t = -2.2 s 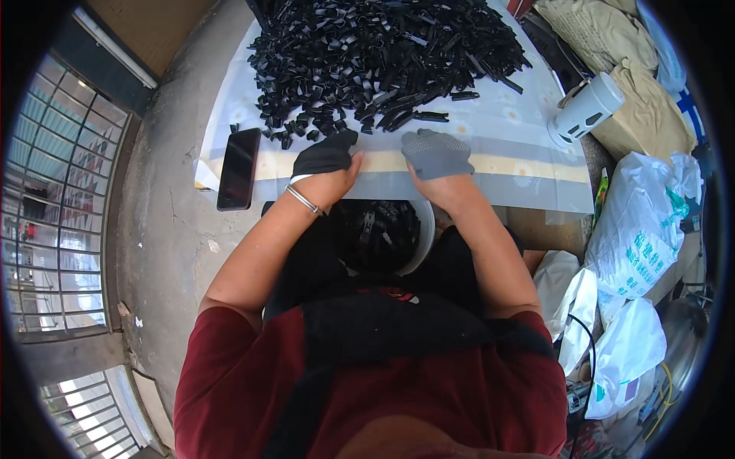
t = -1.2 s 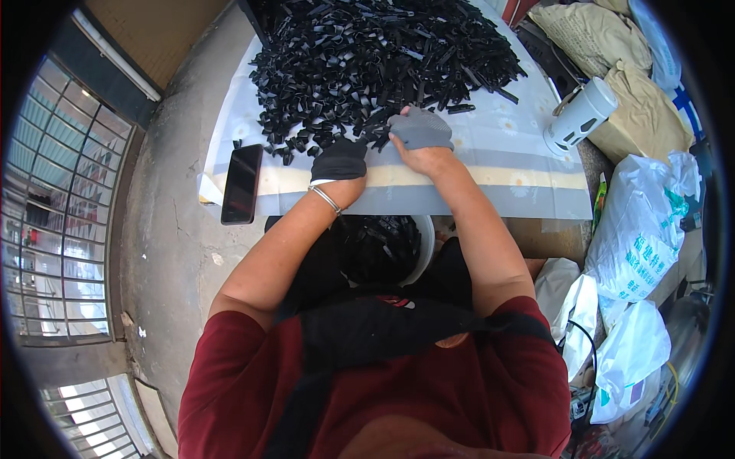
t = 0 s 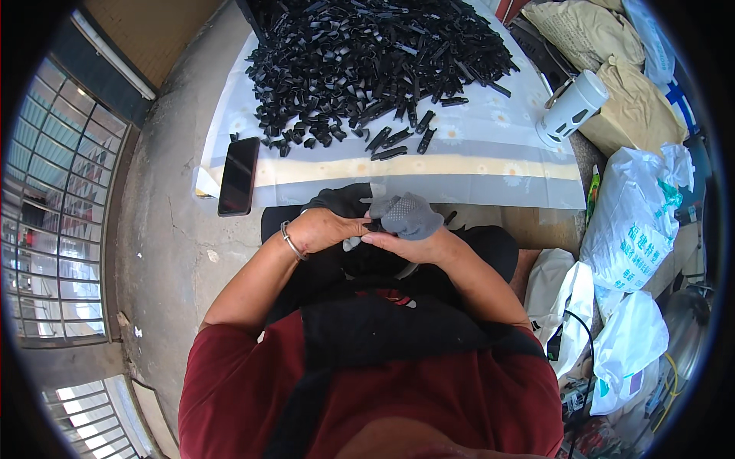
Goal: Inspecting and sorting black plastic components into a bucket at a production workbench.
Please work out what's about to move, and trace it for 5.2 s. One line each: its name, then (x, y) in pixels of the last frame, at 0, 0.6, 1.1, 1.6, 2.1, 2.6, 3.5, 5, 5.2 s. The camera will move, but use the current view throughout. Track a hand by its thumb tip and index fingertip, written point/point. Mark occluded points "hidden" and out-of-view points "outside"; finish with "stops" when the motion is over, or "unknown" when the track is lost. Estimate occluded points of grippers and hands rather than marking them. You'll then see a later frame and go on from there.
long black plastic clip: (374, 225) (370, 222) (371, 222) (367, 225) (355, 224) (365, 216) hidden hidden hidden
long black plastic clip: (389, 153) (389, 153) (389, 153) (389, 153) (389, 153) (389, 153) (388, 144) (364, 208) hidden
left hand: (367, 217)/(368, 217) (362, 206)/(361, 223) (370, 229)/(378, 211) (367, 236)/(377, 223) (355, 214)/(358, 217) (347, 204)/(352, 211) (330, 144)/(333, 131) (358, 189)/(361, 205) (332, 168)/(320, 166)
right hand: (368, 231)/(369, 215) (376, 226)/(372, 210) (380, 231)/(378, 217) (366, 241)/(371, 225) (357, 234)/(364, 219) (373, 231)/(378, 215) (395, 161)/(392, 153) (364, 218)/(369, 207) (385, 176)/(391, 171)

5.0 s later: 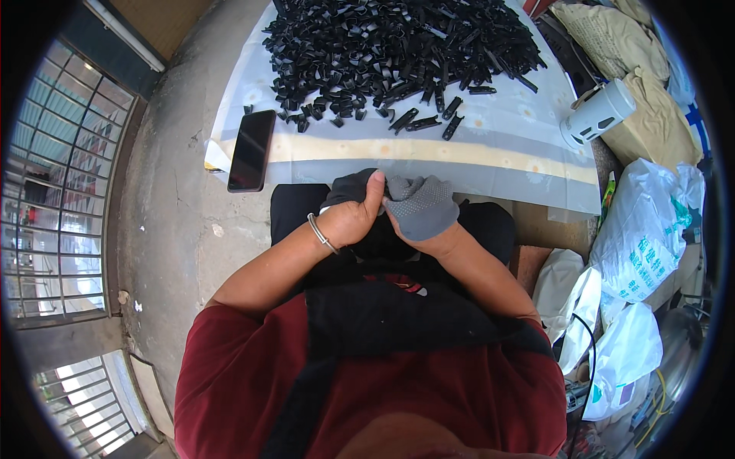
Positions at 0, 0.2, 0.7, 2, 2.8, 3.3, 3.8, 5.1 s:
long black plastic clip: (403, 119) (403, 119) (402, 140) (386, 184) (383, 187) hidden hidden hidden
long black plastic clip: (423, 123) (423, 123) (423, 123) (423, 123) (423, 123) (412, 147) (401, 172) hidden
left hand: (381, 173)/(382, 189) (353, 148)/(339, 145) (347, 138)/(344, 123) (369, 163)/(374, 184) (378, 174)/(371, 186) (353, 125)/(351, 115) (380, 181)/(378, 168) (365, 136)/(347, 127)
right hand: (383, 203)/(390, 192) (408, 161)/(414, 156) (408, 156)/(411, 144) (395, 198)/(405, 188) (383, 201)/(386, 187) (395, 140)/(404, 133) (393, 183)/(397, 164) (439, 151)/(438, 144)

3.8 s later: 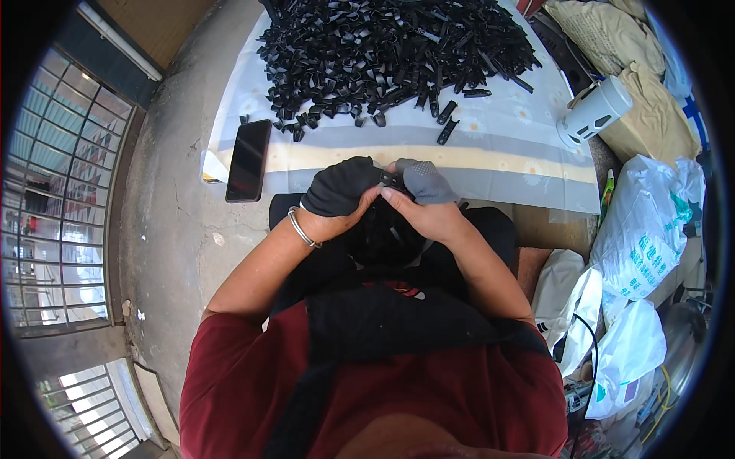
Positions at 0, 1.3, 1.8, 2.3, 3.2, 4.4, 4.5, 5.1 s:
long black plastic clip: (447, 131) (445, 125) (429, 153) (392, 186) (382, 180) (394, 187) (396, 184) (389, 196)
small black plastic cap: hidden hidden (364, 147) (381, 180) hidden (378, 177) (378, 182) hidden
left hand: (376, 187)/(374, 174) (360, 142)/(343, 133) (363, 147)/(358, 128) (381, 185)/(367, 193) (374, 175)/(388, 173) (372, 168)/(378, 184) (371, 171)/(373, 187) (380, 177)/(378, 189)
right hand: (389, 188)/(393, 170) (435, 155)/(433, 147) (425, 161)/(432, 151) (386, 198)/(392, 185) (387, 189)/(390, 170) (393, 196)/(397, 176) (400, 205)/(402, 188) (397, 208)/(399, 195)

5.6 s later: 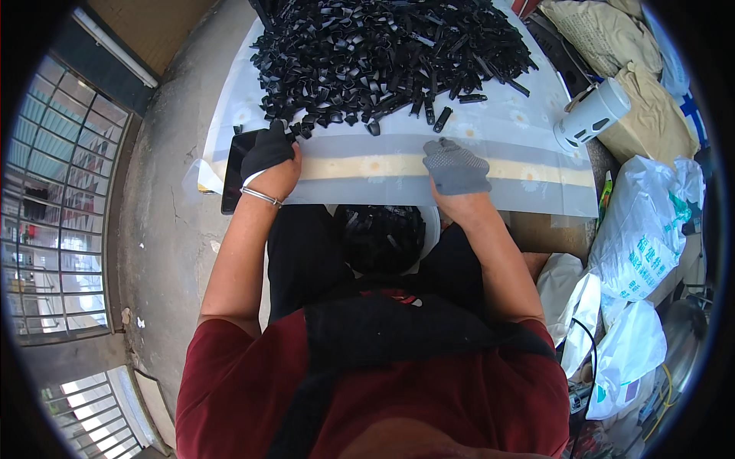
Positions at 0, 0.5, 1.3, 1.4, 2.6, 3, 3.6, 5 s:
long black plastic clip: (442, 119) (431, 135) (374, 177) (380, 188) hidden hidden hidden hidden
long black plastic clip: hidden hidden hidden hidden (425, 157) (401, 174) (393, 190) hidden
long black plastic clip: hidden hidden hidden hidden hidden hidden (425, 150) (402, 173)
left hand: (296, 143)/(285, 128) (345, 140)/(337, 121) (372, 171)/(381, 170) (377, 176)/(386, 176) (371, 168)/(387, 168) (383, 182)/(389, 184) (365, 182)/(373, 194) (365, 190)/(375, 176)
right hand: (427, 167)/(421, 151) (444, 140)/(443, 133) (384, 184)/(387, 169) (391, 190)/(393, 176) (409, 118)/(414, 108) (407, 183)/(402, 165) (395, 208)/(397, 191) (407, 191)/(411, 182)

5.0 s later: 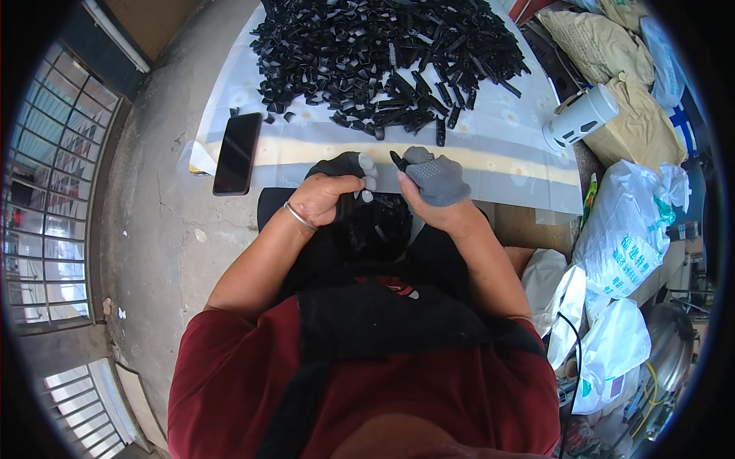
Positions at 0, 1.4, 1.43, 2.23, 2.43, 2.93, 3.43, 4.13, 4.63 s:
long black plastic clip: (399, 161) (374, 226) (374, 224) (381, 192) (386, 197) (381, 201) hidden hidden hidden
long black plastic clip: hidden hidden hidden hidden hidden hidden hidden (373, 142) (373, 159)
left hand: (361, 177)/(370, 164) (382, 219)/(393, 188) (381, 218)/(392, 188) (372, 192)/(376, 186) (361, 180)/(359, 191) (380, 194)/(371, 198) (384, 141)/(379, 125) (368, 149)/(367, 138) (358, 176)/(362, 150)
right hand: (402, 180)/(406, 172) (381, 231)/(378, 212) (381, 232)/(380, 213) (380, 203)/(381, 187) (394, 208)/(401, 199) (379, 214)/(383, 200) (416, 134)/(416, 121) (373, 151)/(378, 137) (365, 164)/(368, 147)

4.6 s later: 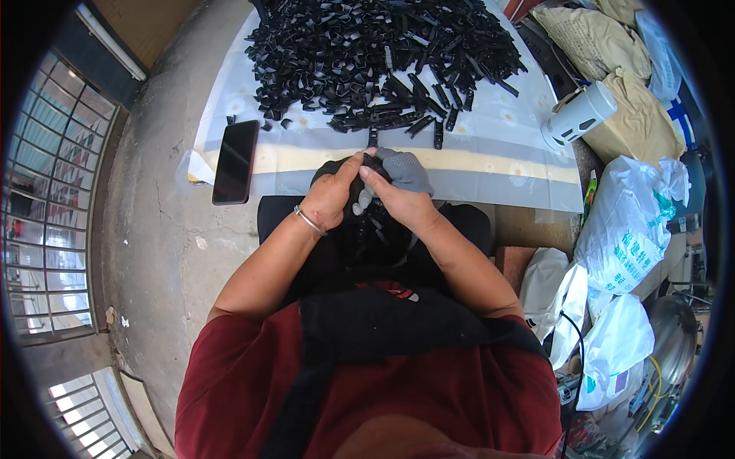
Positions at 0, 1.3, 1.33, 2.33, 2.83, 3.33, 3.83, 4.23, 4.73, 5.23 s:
long black plastic clip: (372, 164) (374, 200) (375, 200) hidden hidden hidden hidden hidden hidden hidden
long black plastic clip: (373, 137) (373, 137) (373, 137) (380, 166) (374, 178) (378, 192) hidden hidden hidden hidden
long black plastic clip: (438, 134) (438, 134) (438, 134) (438, 134) (438, 134) (438, 134) (440, 126) (416, 136) (367, 187) (370, 194)
small black plastic cap: hidden (372, 151) (372, 151) (362, 169) (369, 173) hidden hidden hidden hidden hidden
small black plastic cap: hidden hidden hidden hidden hidden hidden hidden (350, 137) (354, 186) hidden
left hand: (358, 181)/(361, 155) (370, 187)/(367, 196) (369, 187)/(366, 197) (355, 161)/(360, 163) (356, 170)/(363, 193) (370, 175)/(367, 187) (358, 133)/(352, 118) (342, 138)/(337, 123) (357, 183)/(366, 146) (365, 193)/(366, 193)
right hand: (365, 169)/(367, 152) (375, 210)/(380, 195) (375, 210)/(379, 196) (380, 178)/(381, 160) (378, 192)/(386, 188) (379, 202)/(382, 190) (448, 144)/(442, 131) (420, 149)/(417, 133) (371, 197)/(367, 176) (367, 205)/(373, 184)

